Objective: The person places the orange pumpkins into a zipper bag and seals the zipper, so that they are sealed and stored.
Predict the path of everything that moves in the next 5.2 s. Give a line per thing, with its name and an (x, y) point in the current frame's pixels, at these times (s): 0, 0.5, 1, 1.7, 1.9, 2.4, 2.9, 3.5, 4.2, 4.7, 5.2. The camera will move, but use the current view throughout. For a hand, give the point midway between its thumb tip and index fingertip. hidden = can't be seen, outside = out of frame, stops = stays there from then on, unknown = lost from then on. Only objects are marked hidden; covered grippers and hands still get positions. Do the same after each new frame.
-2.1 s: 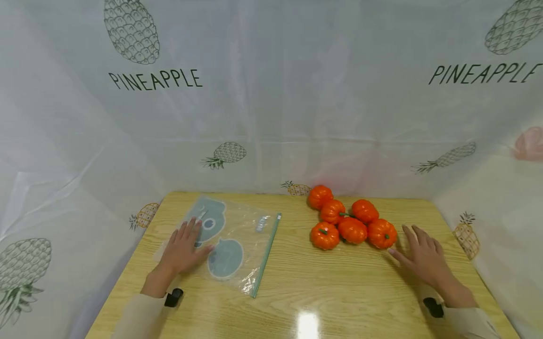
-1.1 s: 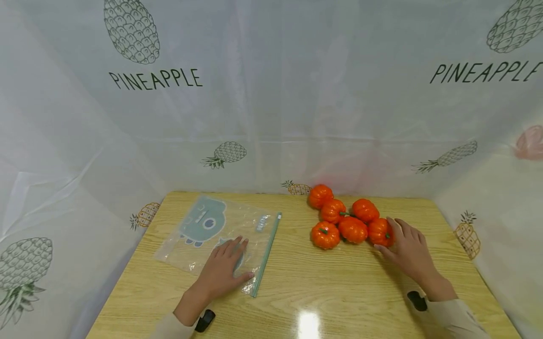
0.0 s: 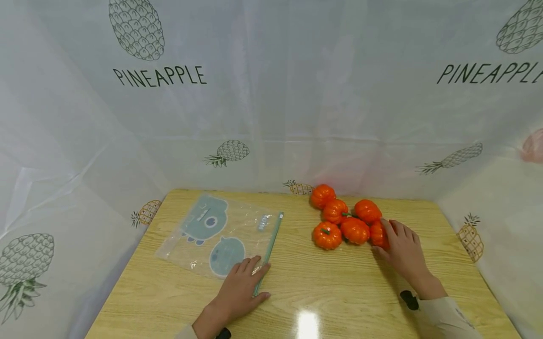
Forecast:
small orange pumpkin: (384, 234) (384, 234) (384, 234) (384, 235) (385, 235) (385, 235) (385, 237) (387, 238) (371, 235) (345, 239) (311, 245)
left hand: (271, 283) (268, 284) (260, 280) (253, 272) (253, 268) (251, 266) (253, 265) (253, 261) (251, 256) stops
right hand: (383, 238) (384, 238) (385, 239) (387, 239) (387, 239) (388, 239) (391, 241) (393, 244) (375, 241) (347, 246) (311, 250)

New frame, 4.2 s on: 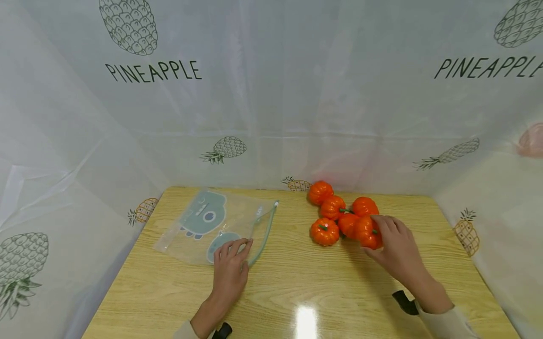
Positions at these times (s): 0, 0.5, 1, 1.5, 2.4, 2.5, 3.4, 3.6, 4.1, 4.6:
small orange pumpkin: (368, 232) (342, 236) (309, 241) (283, 244) (268, 245) (268, 244) (263, 246) (263, 244) (259, 243) (258, 241)
right hand: (372, 237) (344, 242) (308, 247) (280, 250) (263, 248) (262, 249) (270, 249) (268, 249) (265, 245) (264, 246)

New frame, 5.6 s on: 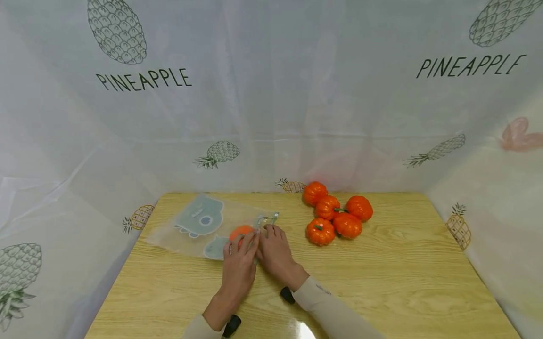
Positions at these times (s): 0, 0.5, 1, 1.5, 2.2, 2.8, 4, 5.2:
small orange pumpkin: (243, 238) (245, 234) (245, 234) (245, 234) (245, 234) (245, 234) (238, 232) (229, 230)
small orange pumpkin: (320, 232) (320, 232) (320, 232) (319, 232) (317, 234) (296, 233) (260, 239) (254, 238)
right hand: (257, 243) (285, 243) (318, 237) (323, 238) (322, 239) (300, 237) (262, 243) (261, 242)

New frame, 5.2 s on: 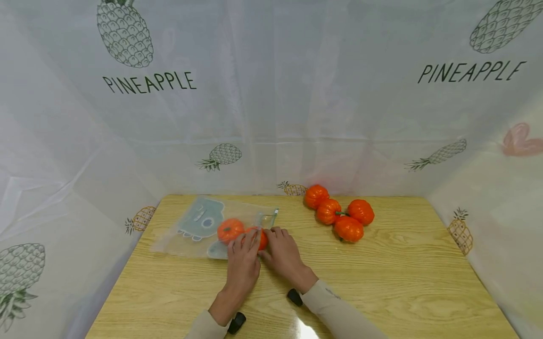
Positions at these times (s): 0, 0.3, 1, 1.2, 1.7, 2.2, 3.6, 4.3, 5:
small orange pumpkin: (255, 240) (253, 239) (253, 239) (253, 239) (253, 239) (253, 239) (253, 239) (253, 239) (243, 236)
small orange pumpkin: (349, 229) (349, 229) (349, 229) (349, 229) (349, 229) (347, 229) (320, 238) (280, 241) (267, 240)
right hand: (262, 244) (261, 245) (294, 243) (310, 240) (346, 236) (351, 235) (323, 242) (283, 246) (269, 244)

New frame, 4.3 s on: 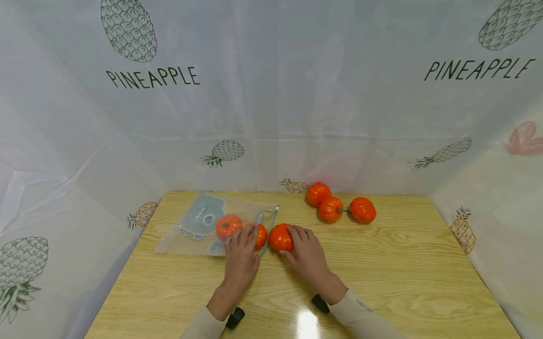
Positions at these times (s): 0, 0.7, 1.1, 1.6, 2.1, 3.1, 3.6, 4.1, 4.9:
small orange pumpkin: (229, 227) (223, 226) (218, 225) (210, 224) (210, 223) (203, 221) stops
small orange pumpkin: (255, 236) (246, 233) (241, 233) (232, 232) (232, 233) (220, 234) stops
small orange pumpkin: (283, 238) (269, 237) (266, 236) (258, 235) (260, 233) (248, 234) stops
right hand: (285, 243) (271, 241) (267, 240) (259, 238) (266, 237) (257, 236) (256, 238) (279, 238) (341, 229)

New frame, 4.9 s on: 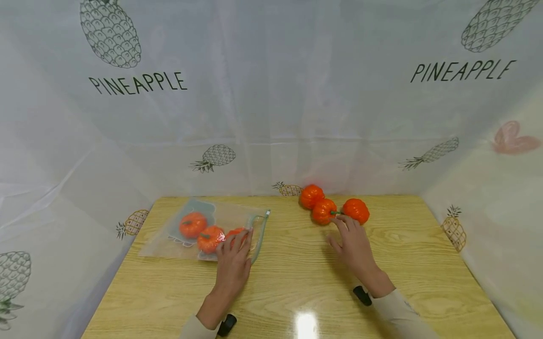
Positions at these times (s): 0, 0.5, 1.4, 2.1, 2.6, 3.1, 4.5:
small orange pumpkin: (356, 211) (356, 211) (354, 212) (354, 212) (359, 217) (346, 228) (266, 250)
right hand: (334, 231) (361, 219) (362, 212) (362, 212) (367, 220) (353, 233) (269, 253)

